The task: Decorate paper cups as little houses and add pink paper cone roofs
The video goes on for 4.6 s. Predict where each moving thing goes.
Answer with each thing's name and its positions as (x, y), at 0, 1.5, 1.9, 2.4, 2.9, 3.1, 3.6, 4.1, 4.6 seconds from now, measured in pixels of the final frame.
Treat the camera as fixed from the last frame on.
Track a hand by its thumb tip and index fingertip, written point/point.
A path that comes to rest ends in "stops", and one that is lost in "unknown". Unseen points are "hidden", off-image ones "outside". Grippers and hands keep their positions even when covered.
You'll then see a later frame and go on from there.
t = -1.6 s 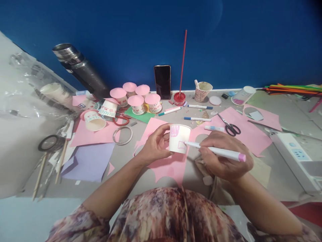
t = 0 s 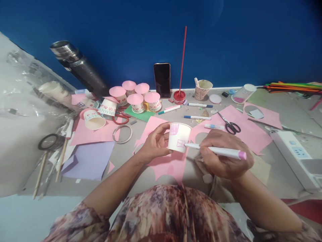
pink marker: (216, 151) (215, 152) (213, 153) (218, 151) (221, 145) (220, 146) (215, 153) (213, 154) (217, 153)
right hand: (203, 144)/(202, 153) (202, 146)/(199, 153) (202, 148)/(198, 154) (204, 144)/(202, 149) (206, 141)/(205, 145) (205, 142)/(203, 146) (203, 149)/(200, 153) (201, 149)/(198, 154) (204, 148)/(201, 153)

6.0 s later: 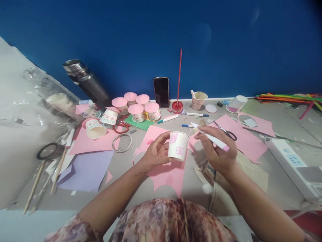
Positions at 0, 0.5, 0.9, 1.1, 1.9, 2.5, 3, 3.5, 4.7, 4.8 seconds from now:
white paper cup with drawn door and window: (178, 146) (176, 143) (171, 136) (166, 134) (174, 120) stops
pink marker: (210, 137) (216, 132) (211, 122) (205, 123) (233, 104) (221, 110) (196, 113) (178, 123) (220, 106) (220, 106)
pink marker cap: hidden (150, 142) (150, 142) (150, 142) (150, 142) (150, 142) (150, 142) (165, 146) (201, 119) (201, 120)
left hand: (176, 161)/(174, 135) (175, 154)/(171, 135) (172, 146)/(164, 128) (166, 143)/(161, 126) (174, 130)/(178, 119) (132, 141)/(131, 139) (148, 142)/(150, 144) (166, 146)/(164, 148) (172, 134)/(173, 118) (172, 132)/(172, 115)
right hand: (201, 137)/(197, 130) (210, 123)/(203, 122) (213, 114)/(206, 117) (210, 116)/(206, 121) (235, 105)/(228, 112) (226, 109)/(225, 114) (210, 117)/(206, 124) (188, 134)/(183, 138) (210, 113)/(205, 119) (209, 114)/(204, 121)

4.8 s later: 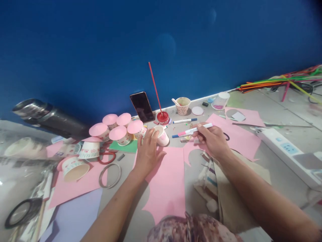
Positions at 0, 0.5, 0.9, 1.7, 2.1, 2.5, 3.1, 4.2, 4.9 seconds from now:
white paper cup with drawn door and window: (161, 136) (158, 137) (152, 147) (153, 147) (156, 153) (160, 166) (165, 151) (156, 152) (153, 155)
pink marker: (199, 128) (199, 129) (196, 132) (184, 140) (177, 159) stops
pink marker cap: (188, 132) (188, 133) (187, 138) (171, 140) (167, 149) stops
left hand: (164, 148)/(159, 132) (162, 147)/(151, 129) (147, 156)/(148, 138) (154, 158)/(147, 138) (142, 160)/(156, 144) (142, 160)/(168, 156) (157, 167)/(149, 141) (151, 162)/(153, 150) (147, 164)/(151, 153)
right hand: (194, 125)/(192, 131) (196, 124)/(193, 132) (192, 126)/(194, 137) (184, 142)/(180, 140) (181, 149)/(180, 148) (175, 155)/(175, 157) (180, 154)/(179, 158) (207, 140)/(204, 141) (197, 120)/(197, 124)

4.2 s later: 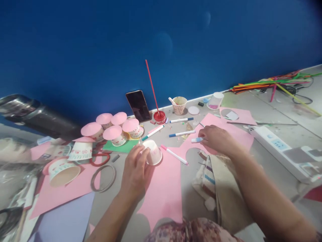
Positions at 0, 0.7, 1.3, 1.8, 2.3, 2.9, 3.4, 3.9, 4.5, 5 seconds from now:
white paper cup with drawn door and window: (152, 152) (149, 155) (154, 159) (150, 164) (150, 164) (156, 153) (140, 154) (149, 163) (144, 162) (143, 164)
teal marker: (153, 132) (153, 132) (149, 135) (139, 156) (187, 148) (192, 143) (171, 139) (152, 143) (169, 155) (143, 180)
teal marker cap: (145, 138) (145, 138) (143, 139) (130, 160) hidden hidden hidden hidden (125, 186) (121, 184)
left hand: (147, 162)/(149, 149) (143, 164)/(147, 152) (148, 168)/(154, 159) (140, 160)/(144, 153) unknown
right hand: (203, 139)/(201, 139) (193, 119)/(193, 123) (159, 134)/(156, 132) (161, 149)/(165, 152) (198, 152)/(193, 150) (195, 144)/(192, 140) (197, 133)/(187, 129) (159, 180)/(159, 140) (182, 149)/(175, 144) (176, 171)/(163, 167)

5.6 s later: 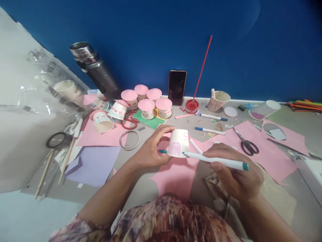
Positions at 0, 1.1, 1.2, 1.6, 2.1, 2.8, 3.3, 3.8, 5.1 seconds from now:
white paper cup with drawn door and window: (179, 143) (181, 142) (182, 142) (182, 141) (183, 140) (186, 145) (188, 152) (184, 146) (186, 147)
teal marker: (216, 161) (225, 160) (226, 163) (229, 159) (233, 158) (222, 134) (198, 138) (230, 162) (223, 163)
left hand: (171, 155)/(178, 130) (175, 155)/(178, 130) (175, 155)/(177, 129) (175, 156)/(176, 129) (180, 156)/(176, 128) (182, 166)/(182, 132) (181, 169)/(184, 132) (178, 162)/(180, 133) (180, 164)/(181, 135)
right hand: (211, 163)/(204, 154) (221, 162)/(214, 154) (222, 163)/(214, 155) (226, 164)/(222, 155) (228, 164)/(225, 155) (204, 155)/(209, 135) (187, 167)/(189, 141) (216, 161)/(212, 156) (216, 163)/(211, 162)

